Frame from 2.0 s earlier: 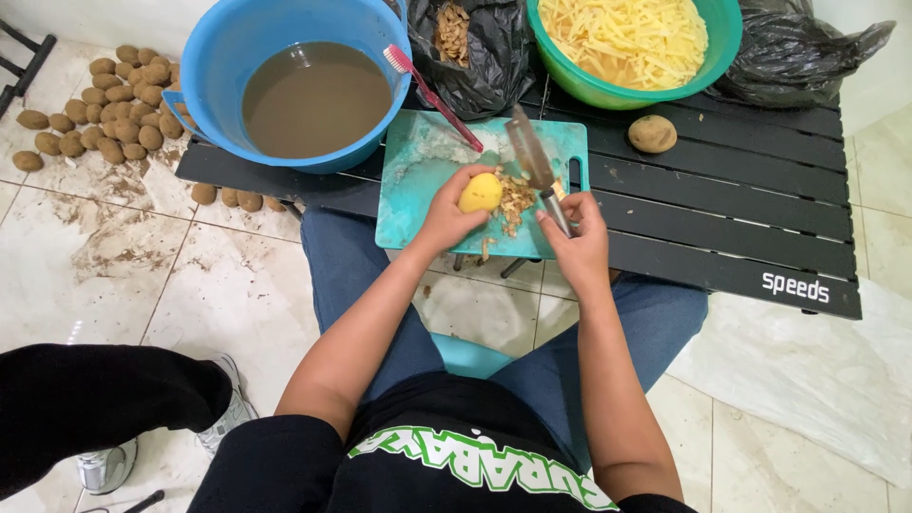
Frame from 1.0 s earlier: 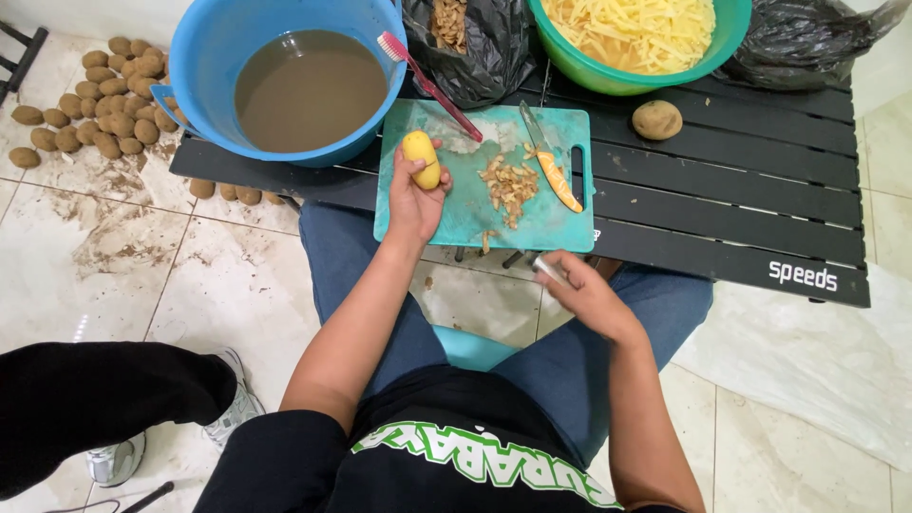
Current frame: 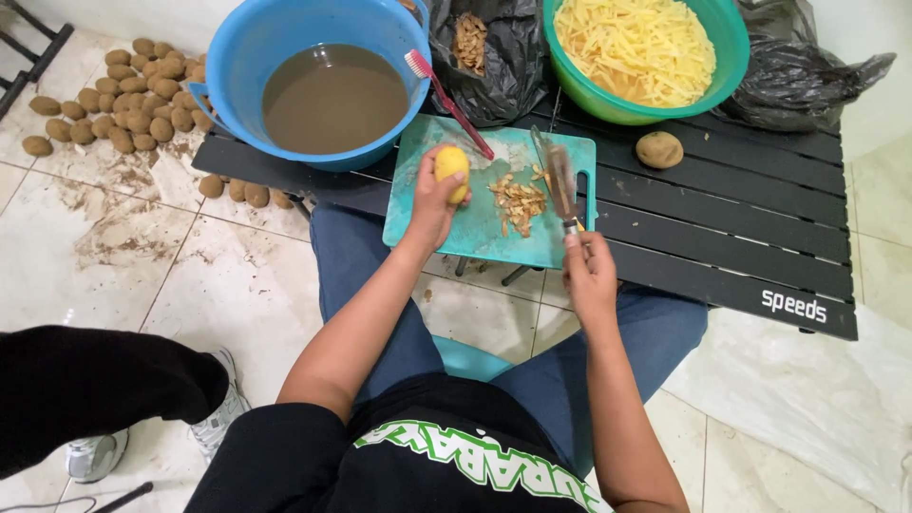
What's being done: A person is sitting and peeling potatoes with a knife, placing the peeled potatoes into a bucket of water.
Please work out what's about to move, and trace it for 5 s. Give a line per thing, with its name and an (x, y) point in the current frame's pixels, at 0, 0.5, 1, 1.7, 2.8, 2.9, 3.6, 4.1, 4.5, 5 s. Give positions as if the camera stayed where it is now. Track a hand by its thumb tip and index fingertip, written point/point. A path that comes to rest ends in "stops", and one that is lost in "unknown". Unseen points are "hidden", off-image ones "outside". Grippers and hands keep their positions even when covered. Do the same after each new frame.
peeled yellow potato: (452, 172) (352, 57) (337, 95) (365, 113) (365, 76) (368, 72) (495, 148) (482, 178) (483, 183) (480, 187)
wide-bladed metal peeler: (566, 204) (562, 181) (560, 181) (562, 182) (562, 183) (563, 182) (551, 183) (554, 182) (546, 187) (524, 188)
left hand: (461, 175)/(448, 148) (365, 73)/(348, 46) (338, 73)/(341, 65) (360, 98)/(368, 85) (362, 92)/(366, 59) (366, 85)/(370, 52) (486, 172)/(509, 132) (492, 187)/(474, 152) (490, 195)/(480, 174) (492, 209)/(487, 171)
right hand: (573, 239)/(564, 245) (563, 220)/(559, 232) (561, 220)/(556, 231) (564, 220)/(559, 233) (563, 222)/(559, 233) (564, 222)/(560, 235) (558, 222)/(555, 226) (549, 220)/(567, 217) (546, 233)/(564, 224) (537, 226)/(537, 224)

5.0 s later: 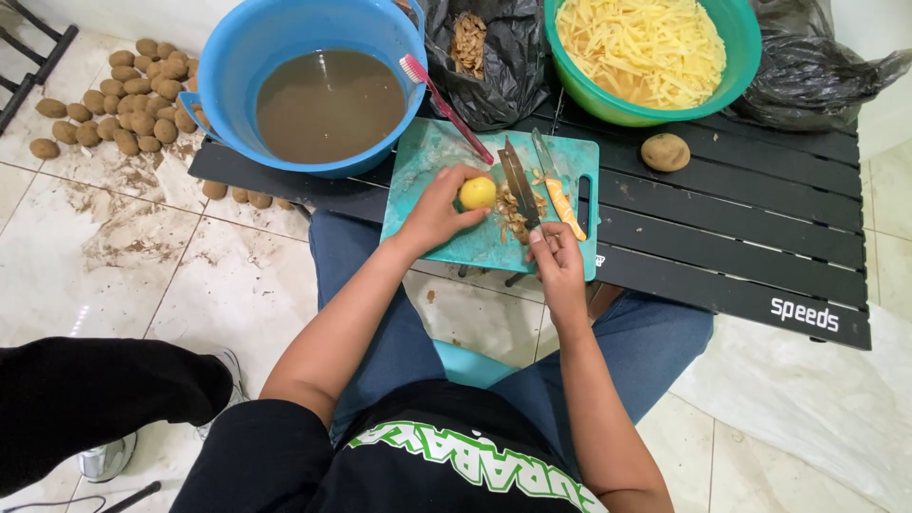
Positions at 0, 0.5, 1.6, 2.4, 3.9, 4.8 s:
peeled yellow potato: (477, 194) (485, 207) (477, 204) (473, 205) (459, 181) (465, 184)
wide-bladed metal peeler: (523, 195) (542, 202) (508, 215) (503, 216) (530, 201) (489, 213)
left hand: (490, 217)/(485, 177) (496, 229)/(499, 193) (496, 224)/(486, 189) (491, 225)/(484, 186) (452, 163)/(463, 155) (448, 164)/(465, 171)
right hand: (536, 234)/(537, 232) (555, 226)/(522, 234) (521, 239)/(527, 225) (512, 240)/(519, 231) (539, 228)/(536, 228) (500, 239)/(511, 240)

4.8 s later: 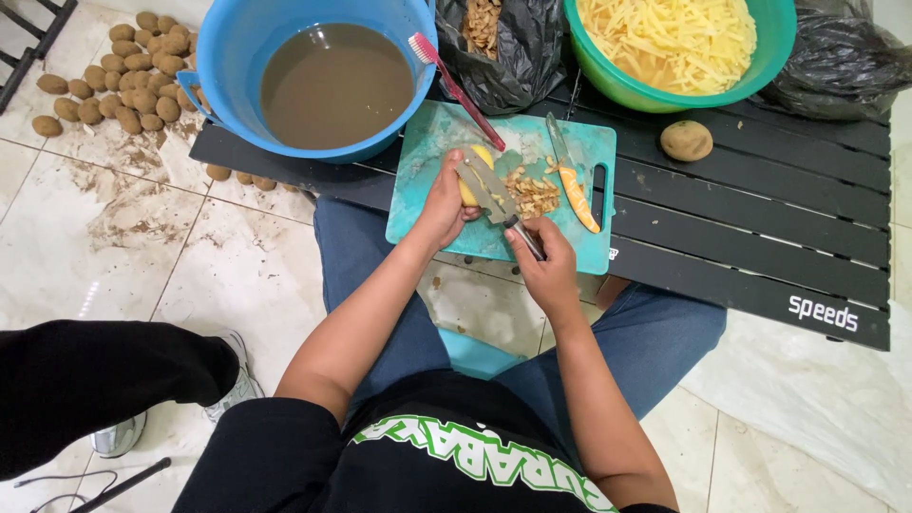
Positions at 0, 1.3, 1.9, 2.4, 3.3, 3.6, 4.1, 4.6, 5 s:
wide-bladed metal peeler: (500, 204) (532, 184) (540, 180) (517, 192) (504, 203) (519, 189) (503, 202) stops
left hand: (458, 151)/(475, 158) (470, 158)/(484, 156) (487, 178)/(479, 143) (458, 156)/(483, 164) (467, 159)/(472, 168) (467, 156)/(475, 168) (463, 153)/(476, 170) (464, 152)/(479, 172) (466, 160)/(463, 167)
right hand: (510, 232)/(522, 233) (539, 218)/(540, 223) (547, 219)/(550, 220) (528, 227)/(537, 227) (512, 230)/(528, 233) (525, 225)/(533, 232) (511, 231)/(528, 237) stops

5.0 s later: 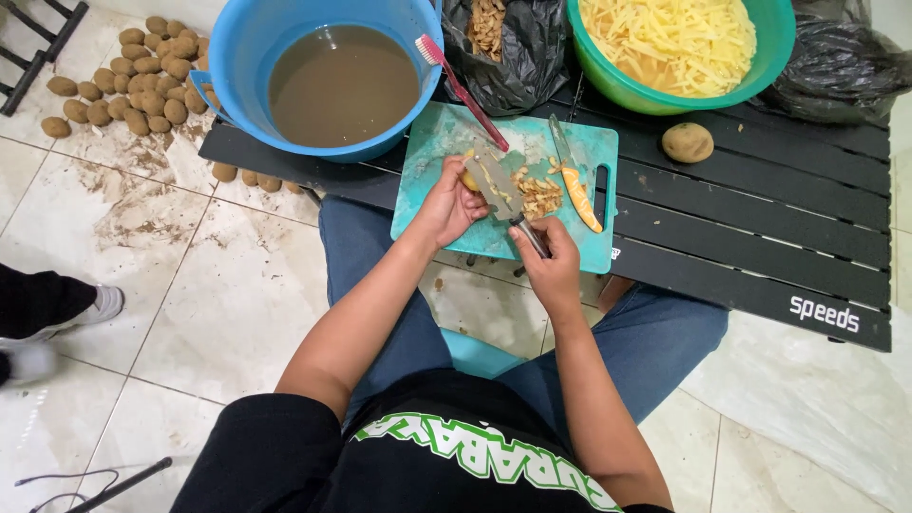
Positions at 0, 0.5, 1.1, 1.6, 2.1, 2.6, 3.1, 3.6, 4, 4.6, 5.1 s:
peeled yellow potato: (475, 174) (486, 182) (476, 174) (478, 171) (474, 168) (476, 173) (476, 177) (491, 182) (477, 169) (467, 184) (471, 169)
wide-bladed metal peeler: (506, 198) (513, 191) (534, 183) (501, 205) (498, 206) (502, 205) (521, 192) (542, 172) (543, 176) (542, 183) (554, 176)
left hand: (470, 160)/(467, 167) (484, 170)/(475, 172) (464, 157)/(479, 140) (465, 159)/(476, 144) (457, 154)/(471, 156) (463, 158)/(473, 156) (464, 159)/(476, 155) (496, 182)/(487, 146) (486, 182)/(479, 143) (523, 176)/(516, 173) (523, 194)/(517, 197)
right hand: (515, 229)/(530, 234) (522, 223)/(533, 232) (540, 218)/(542, 227) (513, 234)/(525, 240) (512, 236)/(524, 243) (514, 235)/(526, 242) (527, 224)/(534, 234) (544, 217)/(560, 212) (549, 217)/(562, 213) (548, 220)/(560, 217) (557, 217)/(570, 215)

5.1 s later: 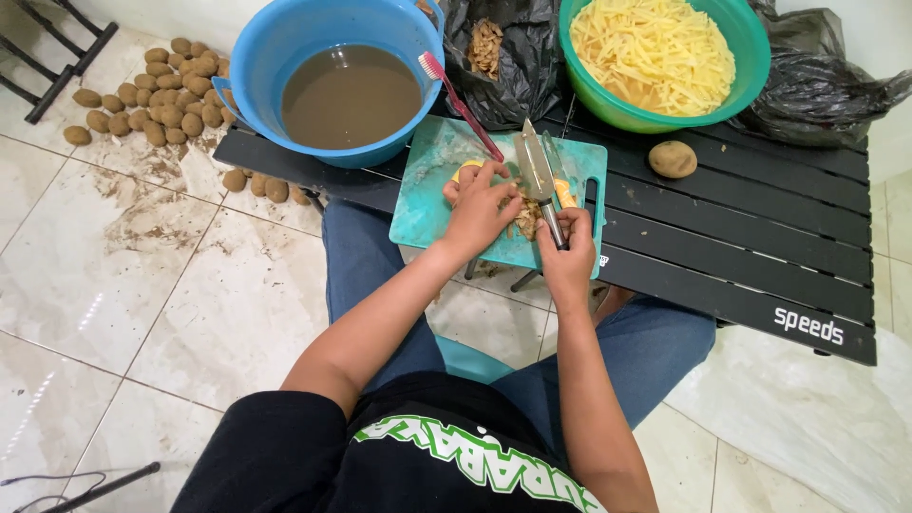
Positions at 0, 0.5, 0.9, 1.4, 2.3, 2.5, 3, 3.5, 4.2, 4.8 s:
wide-bladed metal peeler: (543, 181) (541, 182) (537, 182) (540, 181) (594, 180) (602, 167) (576, 163) stops
yellow-handled knife: (560, 184) (560, 184) (560, 184) (560, 184) (560, 184) (560, 184) (560, 184) (559, 183) (591, 180) (597, 229)
left hand: (515, 200)/(510, 203) (524, 184)/(523, 170) (522, 172)/(520, 170) (530, 183)/(527, 180) (483, 202)/(483, 166) (479, 199)/(479, 164) (471, 204)/(481, 169) (470, 202)/(481, 164) (467, 193)/(460, 150) (466, 192)/(454, 147)
right hand: (545, 220)/(558, 218) (541, 221)/(555, 219) (539, 222)/(553, 219) (539, 222)/(553, 218) (575, 211)/(587, 213) (594, 199)/(609, 199) (586, 198)/(600, 190) (560, 223)/(569, 205) (596, 220)/(604, 198) (601, 278)/(609, 247)

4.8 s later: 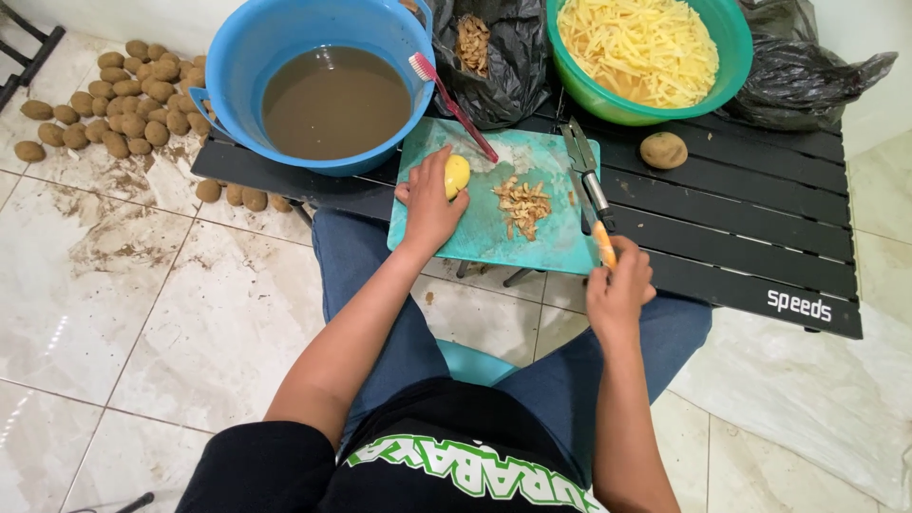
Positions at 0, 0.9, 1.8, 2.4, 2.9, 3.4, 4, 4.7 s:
yellow-handled knife: (597, 225) (578, 235) (529, 242) (541, 230) (535, 215) (534, 224) (502, 216) (482, 208)
small pile of potato peels: (522, 205) (522, 205) (533, 201) (544, 200) (545, 197) (544, 197) (542, 198) (541, 205)
right hand: (606, 274)/(612, 244) (576, 283)/(589, 253) (545, 277)/(542, 251) (547, 267)/(548, 248) (535, 250)/(541, 230) (535, 261)/(541, 241) (512, 254)/(514, 229) (537, 162)/(527, 156)

